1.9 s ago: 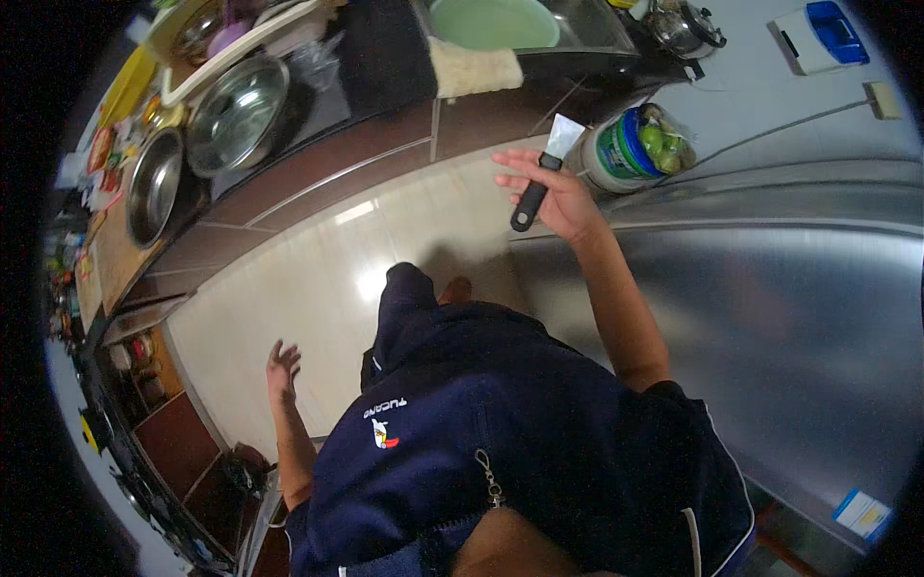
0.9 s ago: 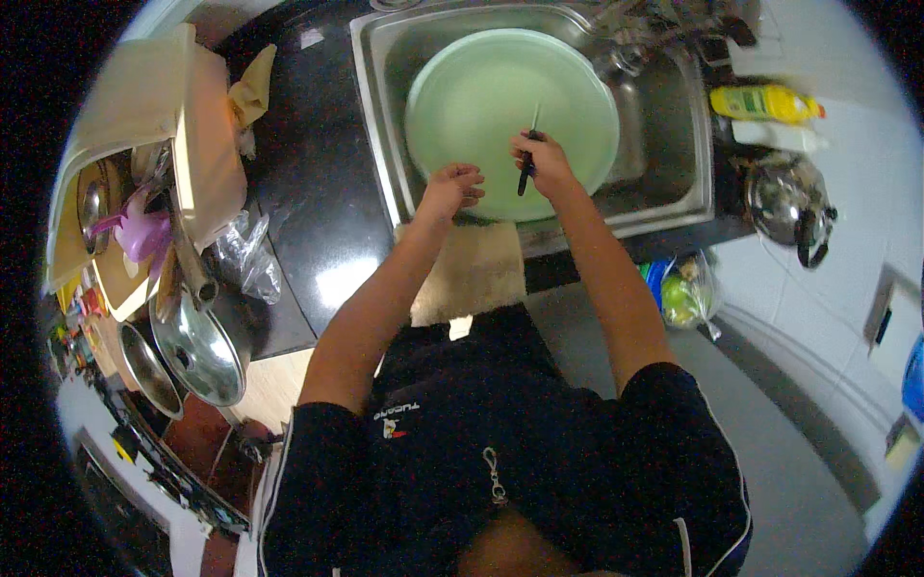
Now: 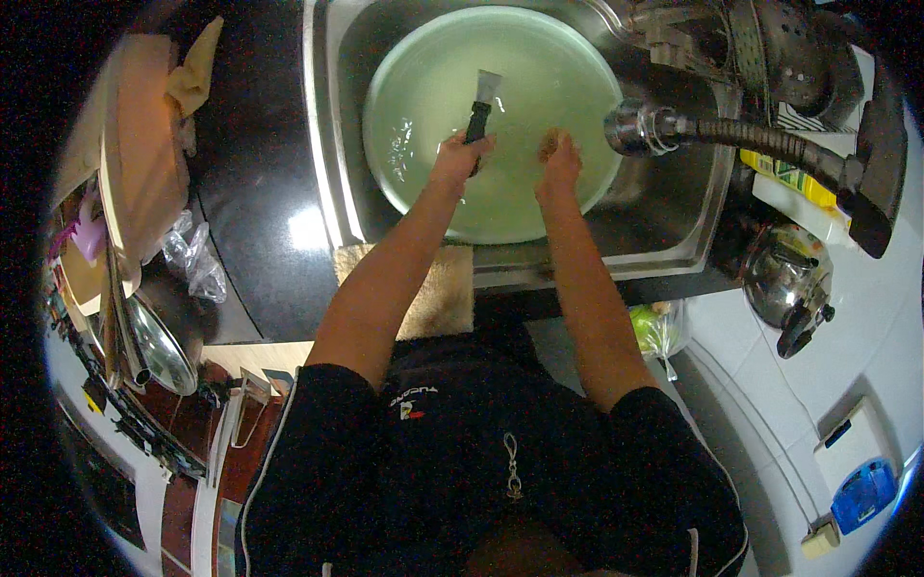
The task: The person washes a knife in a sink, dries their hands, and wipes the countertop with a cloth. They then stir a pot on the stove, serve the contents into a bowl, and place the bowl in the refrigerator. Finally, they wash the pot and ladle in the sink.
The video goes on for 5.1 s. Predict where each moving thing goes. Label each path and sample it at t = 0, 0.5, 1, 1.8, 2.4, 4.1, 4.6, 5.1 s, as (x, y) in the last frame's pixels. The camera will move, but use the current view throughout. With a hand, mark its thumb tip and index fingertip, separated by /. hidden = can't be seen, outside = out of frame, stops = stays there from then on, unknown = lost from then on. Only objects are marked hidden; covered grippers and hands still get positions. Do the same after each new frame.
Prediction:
black-handled scraper knife: (479, 120) (479, 125) (464, 128) (473, 117) (493, 123) (452, 146) (454, 121) (485, 104)
left hand: (489, 141)/(487, 139) (499, 137)/(502, 138) (478, 131)/(488, 126) (494, 139)/(487, 130) (484, 126)/(504, 128) (463, 109)/(483, 113) (476, 129)/(473, 124) (490, 136)/(484, 128)
right hand: (564, 136)/(548, 136) (491, 150)/(485, 153) (522, 134)/(506, 131) (522, 135)/(523, 122) (509, 115)/(489, 139) (491, 95)/(479, 113) (520, 98)/(528, 87) (446, 149)/(444, 138)

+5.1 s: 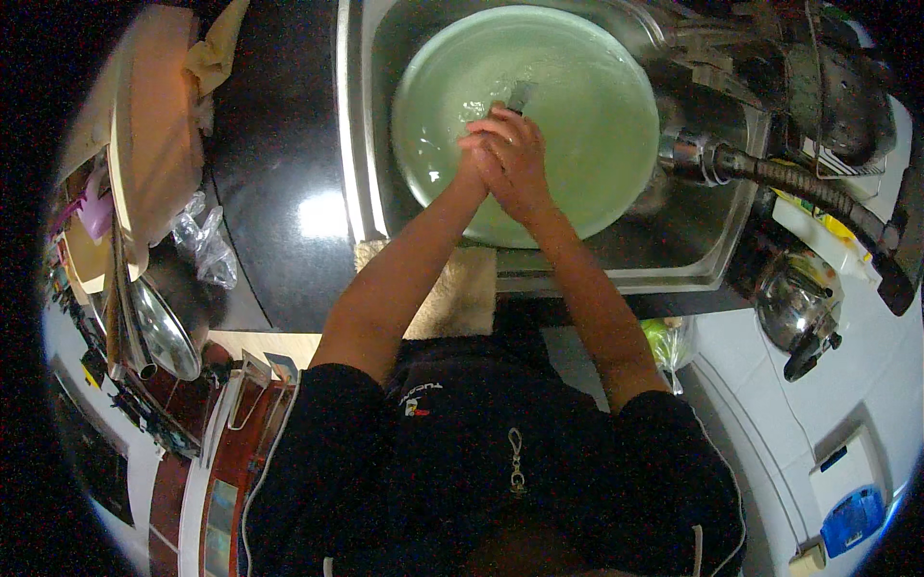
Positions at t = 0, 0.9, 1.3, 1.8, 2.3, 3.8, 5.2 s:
black-handled scraper knife: (514, 105) (482, 117) (461, 129) (473, 133) (498, 139) (480, 147) hidden
left hand: (518, 138)/(512, 129) (491, 106)/(497, 99) (466, 101)/(497, 102) (494, 127)/(499, 125) (518, 140)/(517, 137) (478, 153)/(486, 142) (348, 180)/(363, 167)
right hand: (478, 150)/(475, 138) (527, 93)/(542, 85) (515, 81)/(505, 107) (518, 120)/(511, 117) (519, 135)/(518, 155) (492, 161)/(488, 149) unknown

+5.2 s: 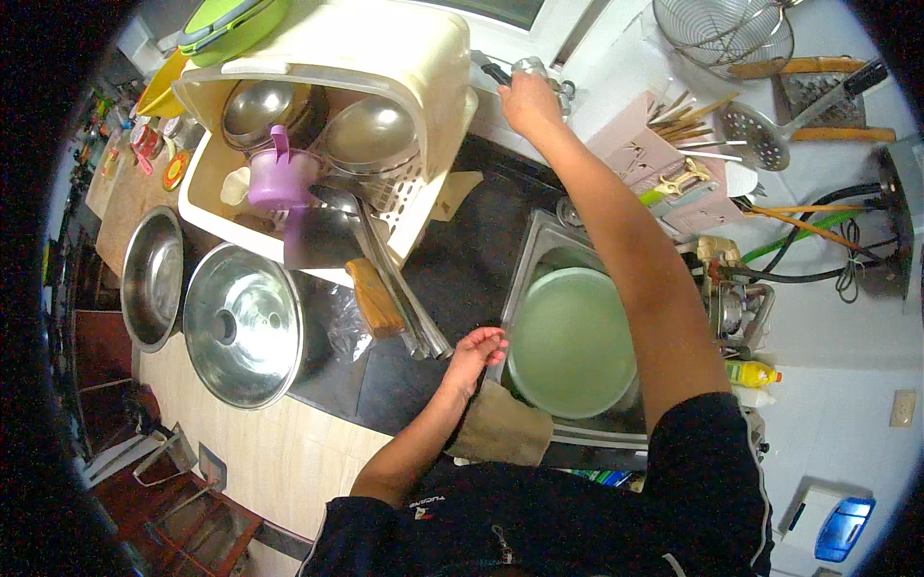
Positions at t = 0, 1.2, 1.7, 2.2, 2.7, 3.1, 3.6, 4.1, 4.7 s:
left hand: (496, 337)/(503, 334) (529, 361)/(533, 362) (543, 347)/(548, 357) (587, 343)/(580, 347) (567, 322)/(566, 329) (602, 343)/(600, 341) (594, 338)/(581, 327) (560, 347)/(562, 354) (578, 340)/(575, 340)
right hand: (507, 90)/(518, 87) (567, 362)/(563, 365) (574, 358)/(567, 359) (573, 346)/(576, 343) (589, 351)/(584, 347) (609, 334)/(598, 324) (576, 346)/(568, 338) (611, 365)/(606, 367) (576, 342)/(578, 333)

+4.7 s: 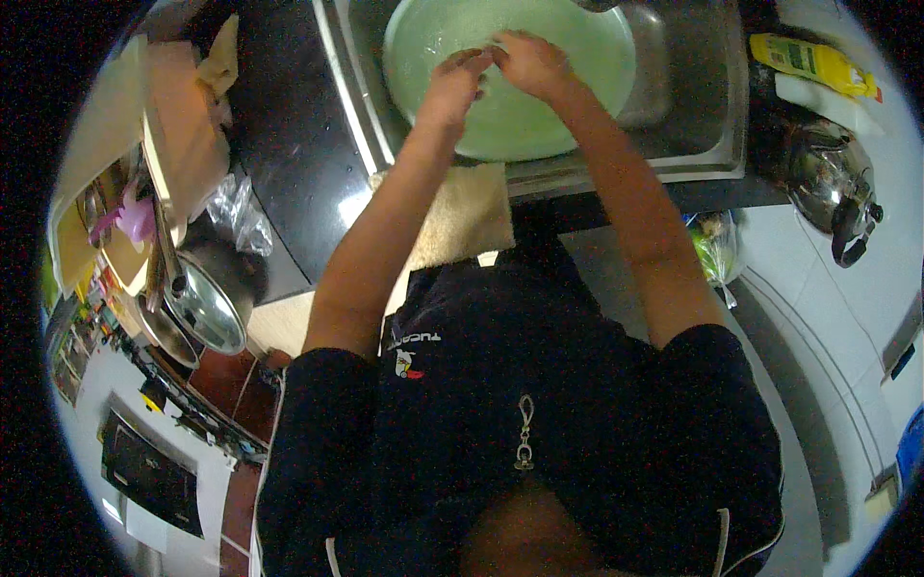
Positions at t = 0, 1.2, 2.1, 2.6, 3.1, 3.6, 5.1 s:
cream dish cloth: (459, 213) (378, 126) (459, 192) (364, 147) (519, 93) (412, 175) (469, 113)
left hand: (479, 51)/(487, 51) (364, 133)/(405, 111) (376, 107)/(423, 78) (425, 44)/(497, 20) (400, 112)/(429, 99) (387, 136)/(429, 116) (361, 141)/(455, 140)
right hand: (494, 53)/(499, 39) (335, 262)/(340, 212) (367, 102)/(231, 108) (420, 125)/(419, 69) (458, 114)/(442, 91) (401, 114)/(401, 98) (472, 126)/(459, 89)

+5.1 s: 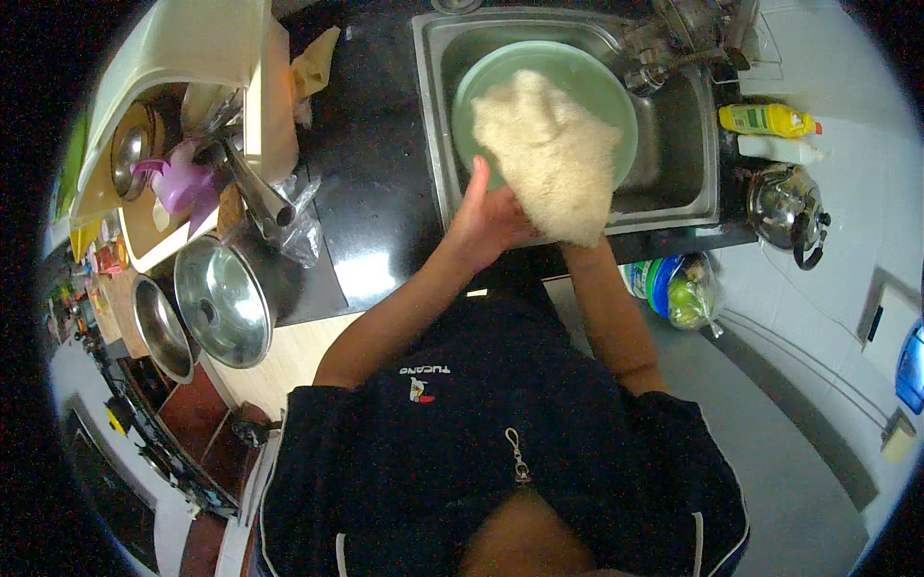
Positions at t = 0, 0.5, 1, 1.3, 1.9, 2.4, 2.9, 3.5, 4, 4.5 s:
cream dish cloth: (549, 156) (466, 130) (503, 124) (496, 161) (561, 176) (563, 163) (560, 162) (658, 184) (680, 163) (695, 156)
left hand: (474, 157)/(539, 173) (473, 99)/(474, 88) (524, 121)/(525, 95) (430, 122)/(522, 130) (554, 209)/(556, 183) (556, 150)/(554, 159) (573, 167)/(570, 155) (660, 215)/(658, 200) (666, 168)/(672, 163) (686, 164)/(684, 155)
right hand: (563, 160)/(547, 136) (546, 172)/(560, 130) (476, 200)/(500, 126) (523, 175)/(531, 152) (585, 166)/(585, 154) (573, 150)/(552, 157) (598, 167)/(600, 129) (669, 181)/(665, 159) (685, 174)/(684, 168) (710, 159)/(719, 135)

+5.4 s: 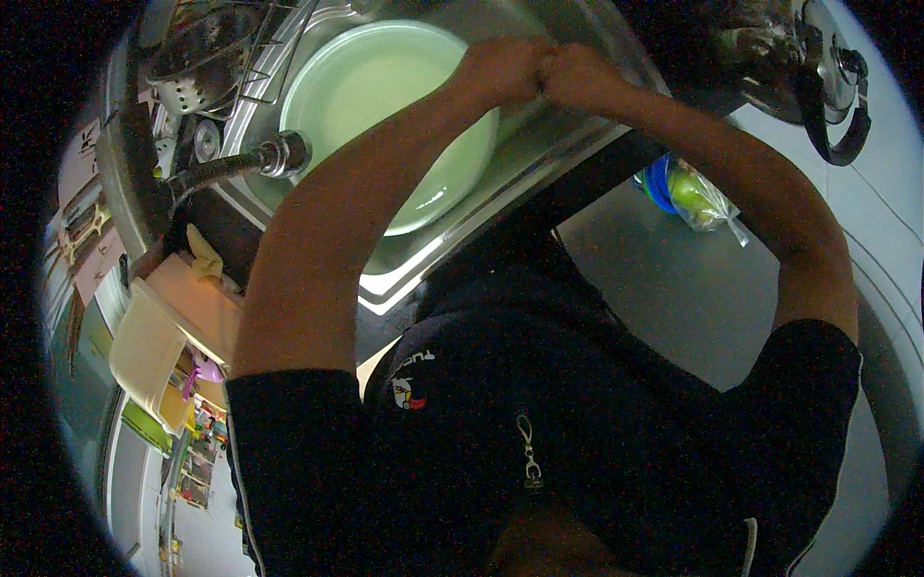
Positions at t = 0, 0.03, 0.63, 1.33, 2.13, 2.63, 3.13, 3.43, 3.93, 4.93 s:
cream dish cloth: (544, 71) (543, 71) (500, 75) (368, 216) (327, 327) (307, 349) (308, 393) (290, 358) (312, 335) (383, 306)
left hand: (532, 80)/(541, 59) (533, 80)/(542, 58) (522, 103)/(487, 82) (301, 226)/(326, 196) (297, 333)/(311, 317) (272, 363)/(286, 352) (285, 382)/(284, 389) (284, 368)/(281, 350) (316, 382)/(308, 354) (323, 376)/(325, 364)
right hand: (552, 85)/(547, 76) (554, 86)/(548, 78) (511, 73)/(506, 56) (380, 190)/(386, 165) (350, 319)/(326, 310) (321, 358)/(314, 345) (268, 394)/(261, 404) (311, 342)/(305, 329) (329, 285)/(308, 297) (405, 337)/(378, 331)

